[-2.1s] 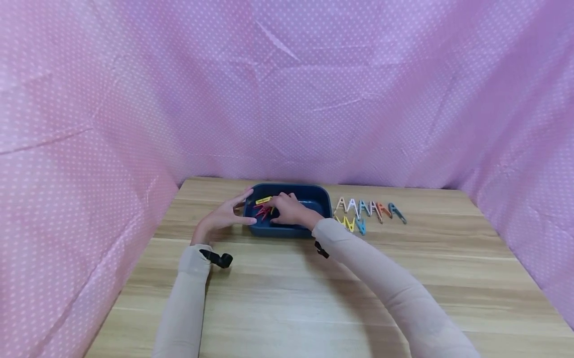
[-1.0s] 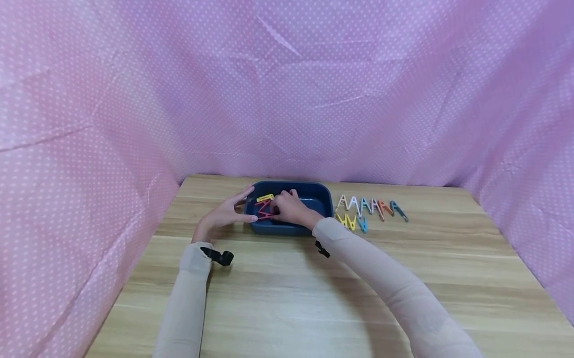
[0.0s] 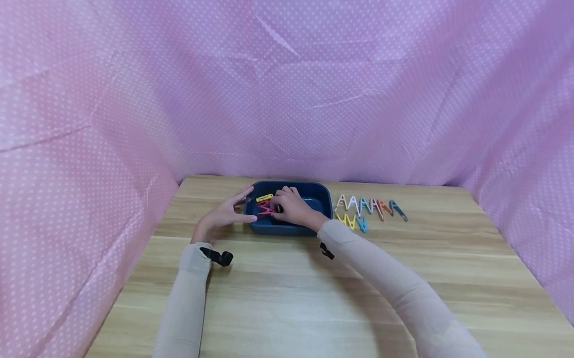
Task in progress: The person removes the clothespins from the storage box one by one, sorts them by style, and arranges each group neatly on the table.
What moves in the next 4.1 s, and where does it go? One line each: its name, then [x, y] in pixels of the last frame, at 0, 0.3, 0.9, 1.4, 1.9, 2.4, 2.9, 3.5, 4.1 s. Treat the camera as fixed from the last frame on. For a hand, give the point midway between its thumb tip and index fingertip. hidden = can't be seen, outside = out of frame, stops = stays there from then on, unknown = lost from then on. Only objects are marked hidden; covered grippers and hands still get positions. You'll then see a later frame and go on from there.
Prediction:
pink clothespin: [266, 210] [272, 208] [293, 202] [315, 205] [334, 213] [357, 215] [373, 220] stops
right hand: [268, 215] [273, 211] [297, 207] [318, 212] [337, 218] [360, 221] [376, 228] [377, 231] [377, 233]

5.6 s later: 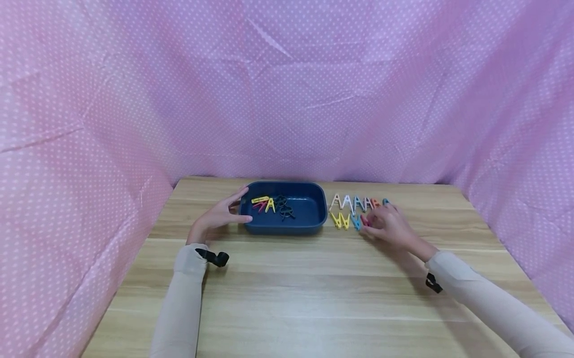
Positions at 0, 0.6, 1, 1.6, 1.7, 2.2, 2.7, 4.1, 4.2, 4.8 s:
right hand: [365, 228] [343, 213] [316, 206] [284, 198] [279, 200] [271, 205] [268, 208] [269, 216] stops

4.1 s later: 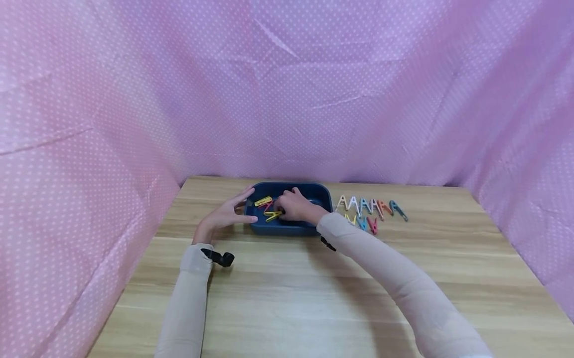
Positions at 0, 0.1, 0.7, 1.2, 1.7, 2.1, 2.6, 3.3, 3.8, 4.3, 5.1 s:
yellow clothespin: [273, 215] [273, 215] [274, 213] [278, 205] [289, 202] [307, 197] [340, 201] [380, 212] [386, 218] [388, 220] [386, 223]
right hand: [274, 217] [274, 218] [276, 216] [280, 210] [291, 209] [309, 204] [343, 209] [385, 221] [391, 227] [393, 229] [389, 231]

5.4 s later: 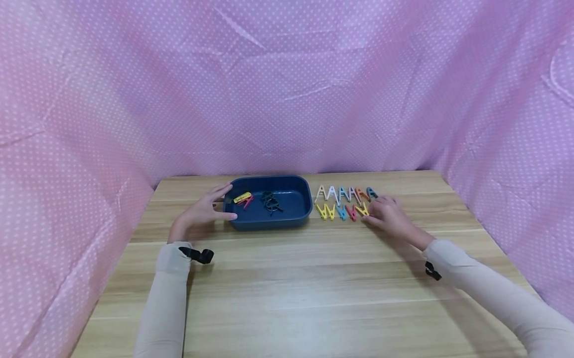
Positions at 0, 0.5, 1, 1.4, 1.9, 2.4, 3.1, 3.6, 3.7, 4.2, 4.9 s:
right hand: [366, 218] [366, 219] [363, 220] [364, 217] [358, 207] [327, 192] [267, 195] [250, 202] [248, 203] [243, 207] [243, 207]

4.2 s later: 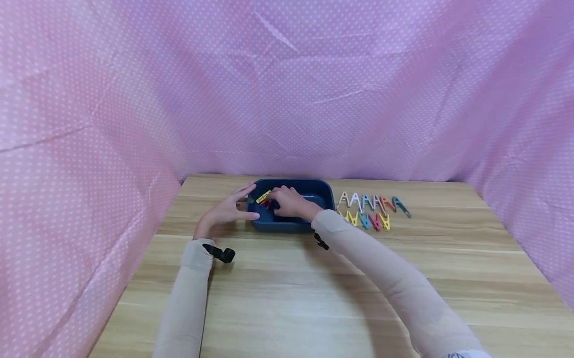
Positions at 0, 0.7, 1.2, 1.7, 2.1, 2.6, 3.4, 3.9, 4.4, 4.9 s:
pinkish-red clothespin: [266, 202] [268, 206] [267, 210] [268, 213] [270, 211] [285, 209] [332, 197] [365, 204] [392, 208] [405, 215]
right hand: [266, 207] [266, 208] [268, 214] [270, 216] [272, 215] [288, 212] [338, 203] [372, 210] [399, 215] [410, 221]

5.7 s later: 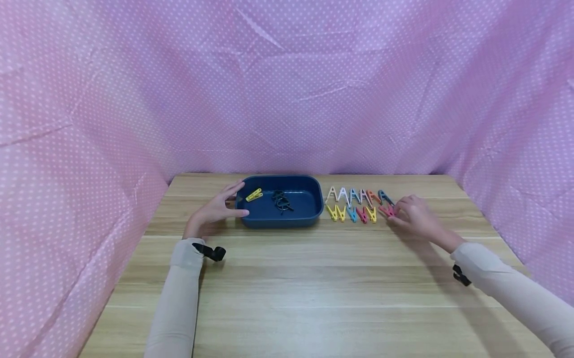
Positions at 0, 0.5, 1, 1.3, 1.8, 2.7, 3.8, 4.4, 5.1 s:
right hand: [393, 220] [390, 223] [389, 224] [388, 224] [387, 224] [381, 216] [299, 193] [262, 197] [250, 198]

